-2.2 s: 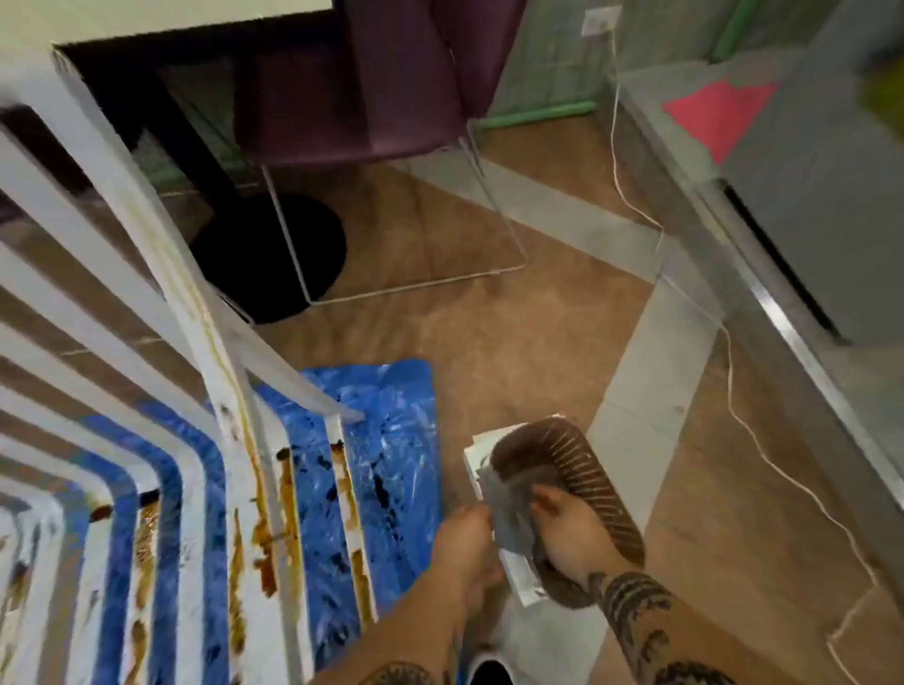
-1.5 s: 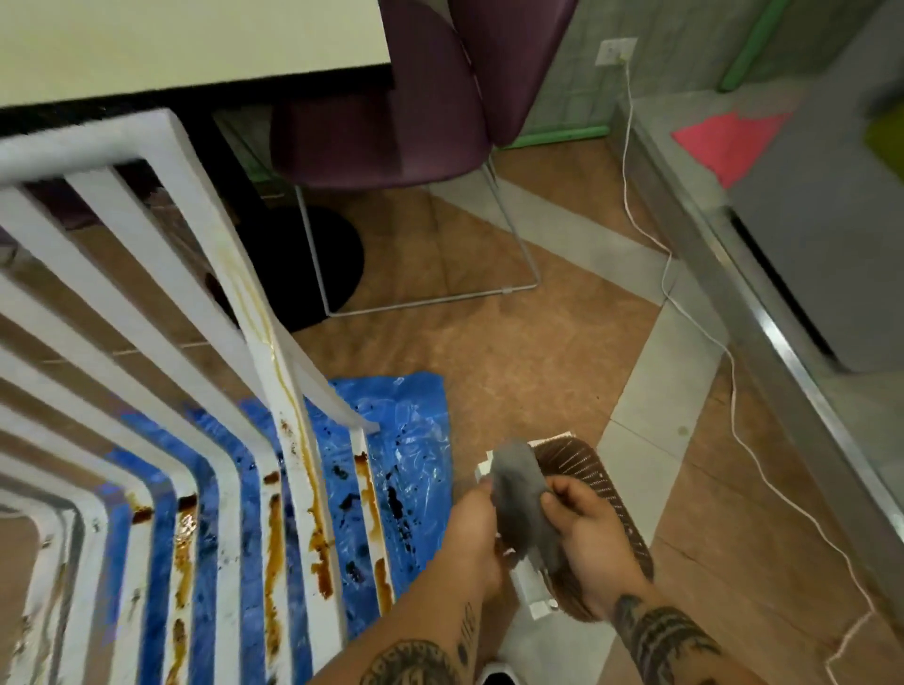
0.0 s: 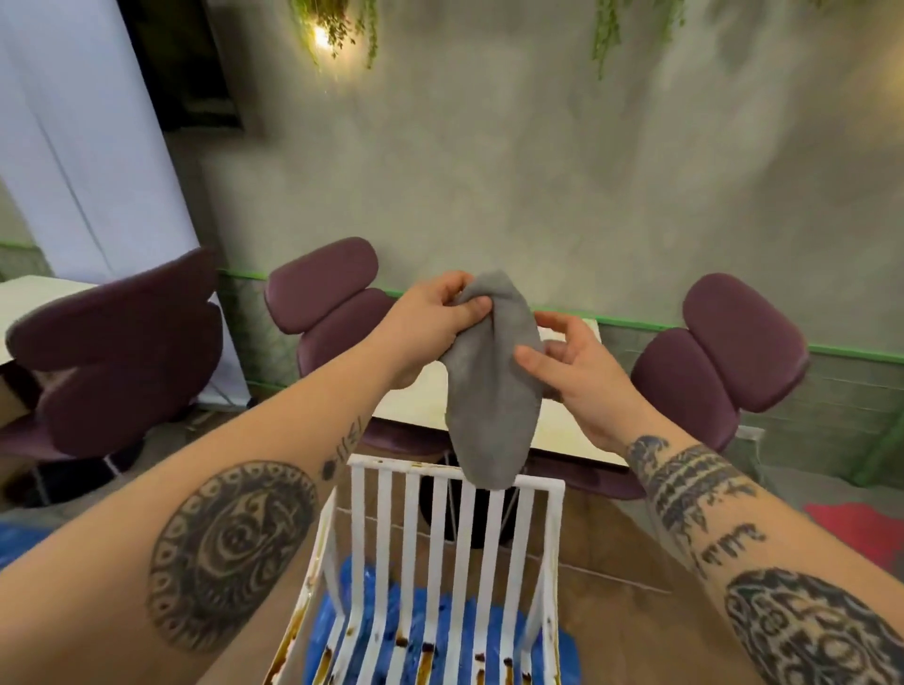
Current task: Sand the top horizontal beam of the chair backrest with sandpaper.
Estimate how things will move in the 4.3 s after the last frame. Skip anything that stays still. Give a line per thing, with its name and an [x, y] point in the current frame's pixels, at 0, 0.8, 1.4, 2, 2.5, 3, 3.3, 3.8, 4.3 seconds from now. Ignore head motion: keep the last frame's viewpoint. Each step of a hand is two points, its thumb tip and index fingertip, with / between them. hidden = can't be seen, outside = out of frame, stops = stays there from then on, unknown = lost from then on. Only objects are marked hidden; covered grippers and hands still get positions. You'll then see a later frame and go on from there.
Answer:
gray cloth-like sanding sheet: [493, 381] [493, 515] [359, 507] [343, 479] [322, 461] [367, 439] [332, 462] [328, 480] [330, 489]
left hand: [485, 305]/[487, 309] [451, 467]/[458, 474] [357, 473]/[352, 485] [313, 453]/[322, 458] [325, 470]/[334, 460] [325, 460]/[334, 456] [328, 457]/[337, 458] [310, 452]/[333, 461] [298, 455]/[335, 463]
right hand: [512, 348]/[524, 328] [484, 442]/[470, 452] [355, 502]/[366, 499] [351, 461]/[355, 454] [322, 460]/[323, 454] [370, 429]/[375, 430] [337, 453]/[334, 451] [330, 476]/[331, 469] [335, 489]/[332, 484]

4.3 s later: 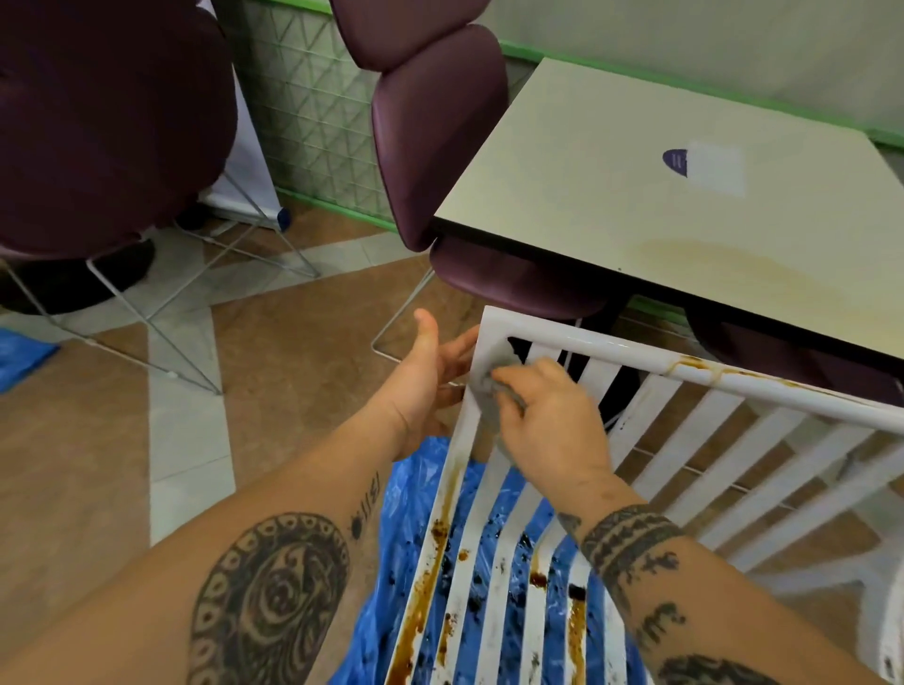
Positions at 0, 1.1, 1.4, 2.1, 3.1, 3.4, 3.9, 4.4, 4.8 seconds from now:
gray cloth-like sanding sheet: [492, 384] [594, 353] [561, 350] [619, 370] [614, 372] [534, 423] [557, 404] [589, 371] [641, 435]
left hand: [427, 307]/[494, 331] [514, 288]/[503, 261] [535, 309]/[536, 331] [546, 301]/[545, 325] [549, 300]/[534, 332] [547, 305]/[534, 337] [544, 299]/[533, 339] [548, 299]/[537, 326] [550, 300]/[544, 318]
right hand: [505, 387]/[490, 373] [611, 357]/[597, 340] [572, 347]/[562, 321] [636, 347]/[622, 345] [637, 367]/[629, 354] [580, 403]/[557, 411] [594, 389]/[590, 368] [611, 379]/[624, 360] [693, 420]/[679, 424]

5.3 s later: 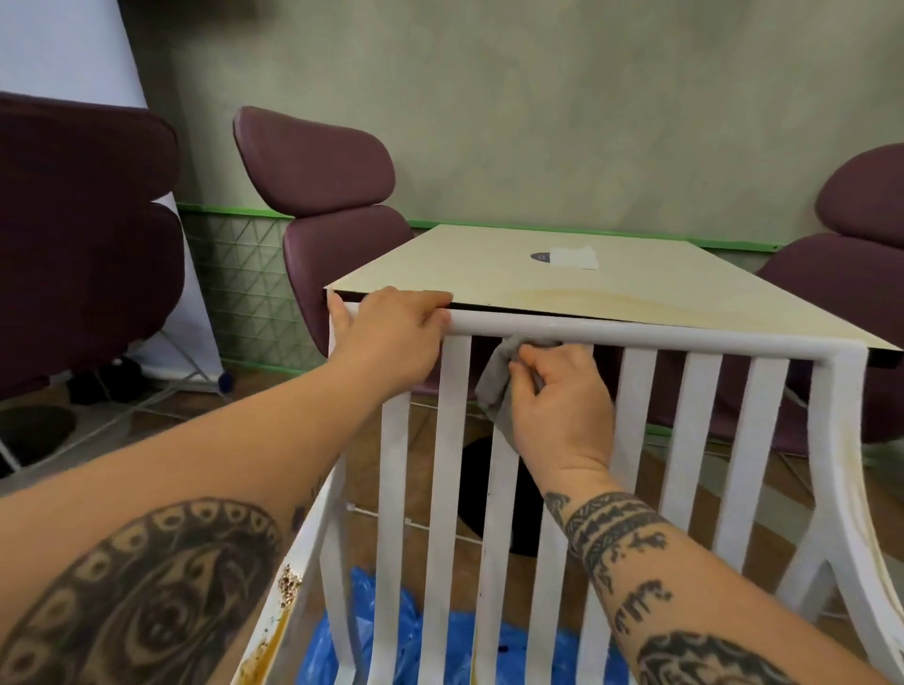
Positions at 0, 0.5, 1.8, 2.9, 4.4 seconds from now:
gray cloth-like sanding sheet: [501, 379] [501, 442] [366, 377] [474, 349] [600, 349]
left hand: [433, 302]/[444, 293] [362, 331]/[408, 246] [334, 350]/[378, 300] [427, 301]/[433, 298] [455, 314]/[461, 335]
right hand: [521, 353]/[521, 342] [509, 436]/[501, 425] [377, 342]/[377, 352] [500, 321]/[493, 306] [625, 319]/[598, 318]

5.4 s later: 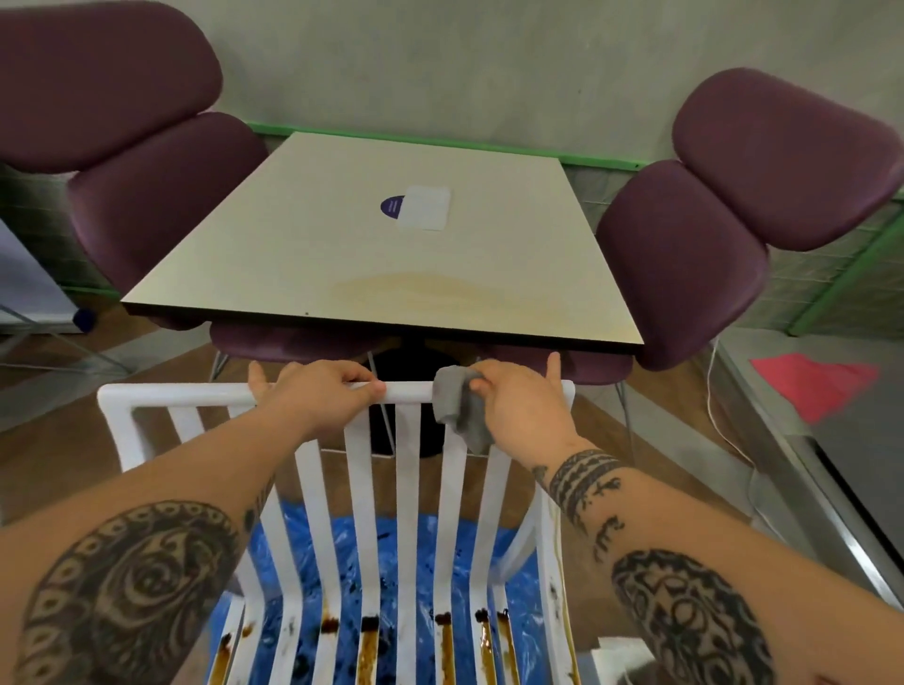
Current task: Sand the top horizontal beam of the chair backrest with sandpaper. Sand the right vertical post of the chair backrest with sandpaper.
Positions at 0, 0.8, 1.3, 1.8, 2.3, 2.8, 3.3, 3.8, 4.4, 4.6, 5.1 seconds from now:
gray cloth-like sanding sheet: [458, 404] [525, 404] [550, 421] [545, 450] [554, 503] [543, 527] [375, 424] [394, 515] [418, 564] [408, 596] outside
left hand: [378, 373]/[372, 384] [431, 372]/[430, 384] [431, 371]/[428, 384] [431, 374]/[425, 382] [432, 374]/[426, 379] [323, 345]/[331, 321] [266, 381]/[276, 380] [259, 458]/[284, 415] [391, 528]/[408, 532] [387, 544]/[402, 549] outside
right hand: [482, 371]/[471, 372] [543, 388]/[527, 387] [571, 415]/[556, 408] [560, 467]/[542, 442] [546, 497]/[551, 504] [553, 494]/[543, 476] [392, 411]/[388, 392] [406, 484]/[401, 475] [436, 542]/[429, 535] [419, 588]/[431, 550] outside

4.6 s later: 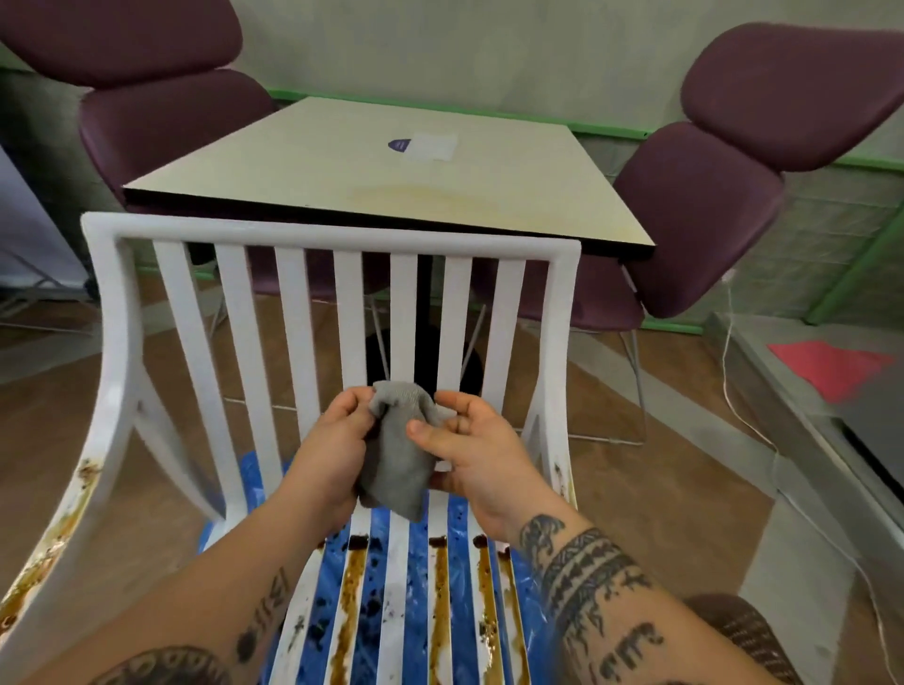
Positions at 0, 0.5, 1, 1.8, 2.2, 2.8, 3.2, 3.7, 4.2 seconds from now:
gray cloth-like sanding sheet: [397, 448] [375, 622] outside [582, 565] [592, 377] [560, 391] [594, 483] [604, 551] [616, 603]
left hand: [376, 401]/[392, 406] [339, 538]/[354, 522] outside [576, 510]/[590, 502] [532, 444]/[536, 433] [486, 426]/[531, 446] [531, 492]/[551, 496] [544, 536]/[551, 514] [563, 581]/[559, 565]
right hand: [408, 424]/[424, 401] [444, 546]/[423, 557] outside [601, 516]/[610, 493] [603, 380]/[595, 353] [582, 396]/[557, 375] [597, 459]/[572, 450] [604, 521]/[572, 519] [606, 574]/[573, 570]

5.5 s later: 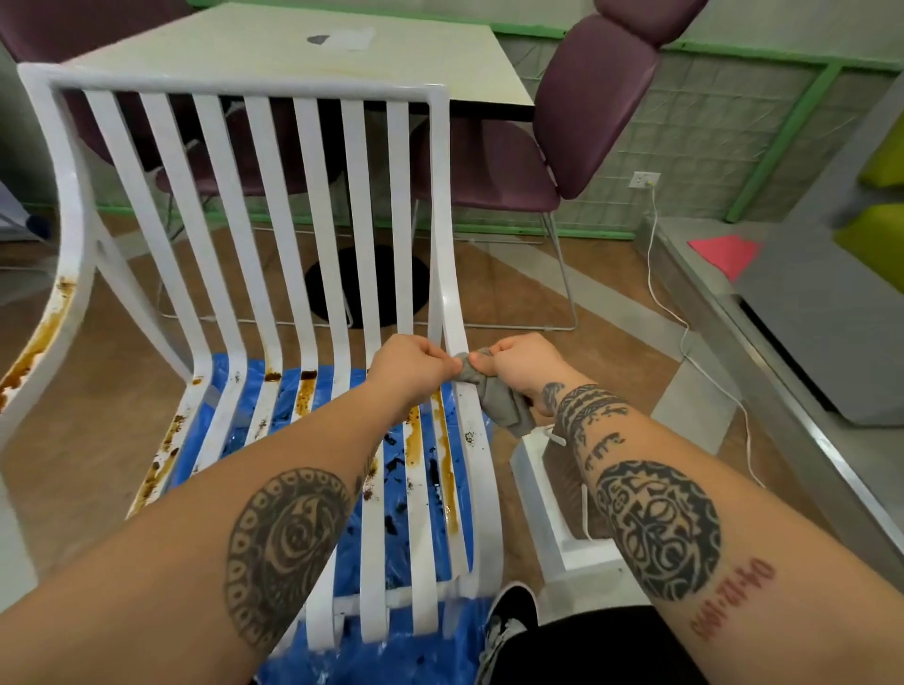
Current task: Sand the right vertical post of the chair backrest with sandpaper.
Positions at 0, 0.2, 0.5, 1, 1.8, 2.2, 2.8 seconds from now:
gray cloth-like sanding sheet: [492, 391] [495, 399] [491, 416] [499, 452] [542, 584] [451, 451] [389, 390]
left hand: [459, 360]/[453, 368] [463, 376]/[452, 382] [457, 397]/[448, 409] [460, 433]/[452, 443] [480, 566]/[464, 560] [414, 384]/[417, 378] [332, 331]/[359, 326]
right hand: [468, 356]/[481, 371] [470, 370]/[488, 377] [467, 384]/[487, 396] [466, 417]/[488, 424] [490, 565]/[516, 547] [447, 408]/[465, 415] [442, 300]/[412, 314]

